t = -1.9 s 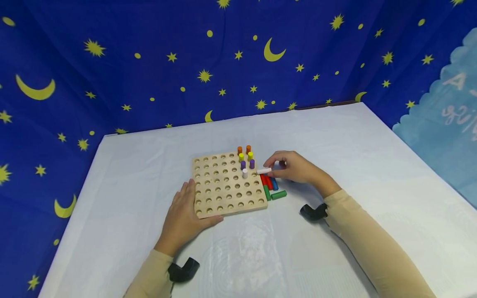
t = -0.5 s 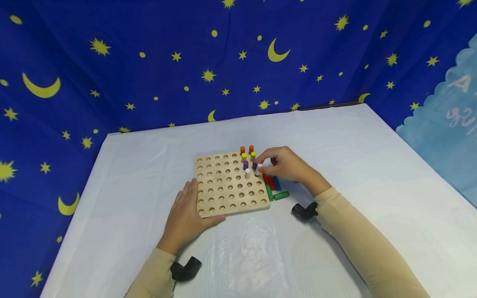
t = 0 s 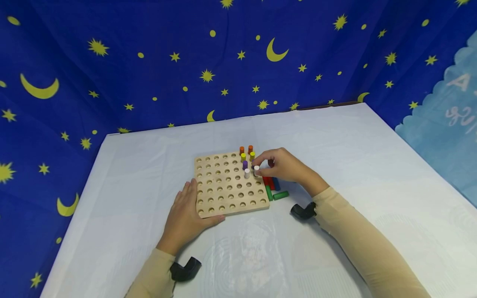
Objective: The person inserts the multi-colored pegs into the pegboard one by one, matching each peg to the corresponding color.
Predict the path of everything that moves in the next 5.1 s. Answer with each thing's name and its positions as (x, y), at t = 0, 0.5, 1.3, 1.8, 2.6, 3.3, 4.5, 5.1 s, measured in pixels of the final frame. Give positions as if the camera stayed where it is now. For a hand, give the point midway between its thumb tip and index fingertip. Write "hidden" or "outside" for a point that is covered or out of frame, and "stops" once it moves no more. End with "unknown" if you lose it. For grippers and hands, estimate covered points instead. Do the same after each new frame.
blue peg: hidden hidden (294, 174) (291, 173) (276, 174) (251, 180) stops
right hand: (252, 171) (253, 174) (291, 176) (288, 175) (274, 178) (248, 184) (274, 181) (276, 179)

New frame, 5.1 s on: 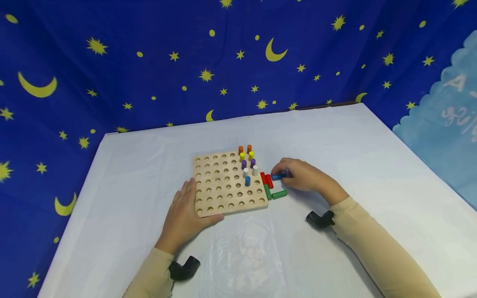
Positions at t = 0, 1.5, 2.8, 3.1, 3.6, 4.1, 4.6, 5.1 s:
blue peg: (277, 177) (257, 177) stops
red peg: (269, 181) hidden (272, 179) (276, 177) (272, 175) (257, 183) (250, 188) (250, 189)
right hand: (275, 179) (254, 180) (271, 181) (272, 180) (269, 179) (255, 189) (247, 192) (259, 179)

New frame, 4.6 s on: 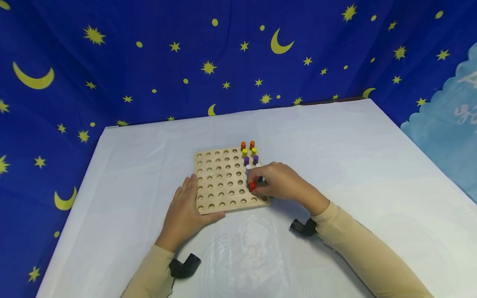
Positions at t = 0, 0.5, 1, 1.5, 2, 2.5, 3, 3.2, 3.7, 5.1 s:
red peg: (267, 175) (267, 175) (267, 174) (273, 174) (274, 173) (264, 182) (264, 185) stops
green peg: (283, 193) (283, 193) (283, 193) (283, 193) (283, 193) (283, 193) (283, 192) (282, 192) (282, 192) (255, 195)
right hand: (250, 190) (262, 176) (265, 176) (270, 177) (272, 177) (261, 186) (262, 189) (265, 191) (280, 193) (253, 200)

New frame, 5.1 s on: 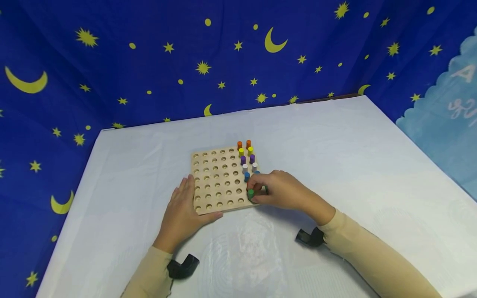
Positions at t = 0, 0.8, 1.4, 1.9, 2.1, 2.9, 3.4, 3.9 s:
right hand: (250, 199) (264, 182) (270, 194) (266, 191) (262, 193) (260, 199) (257, 197) (258, 187)

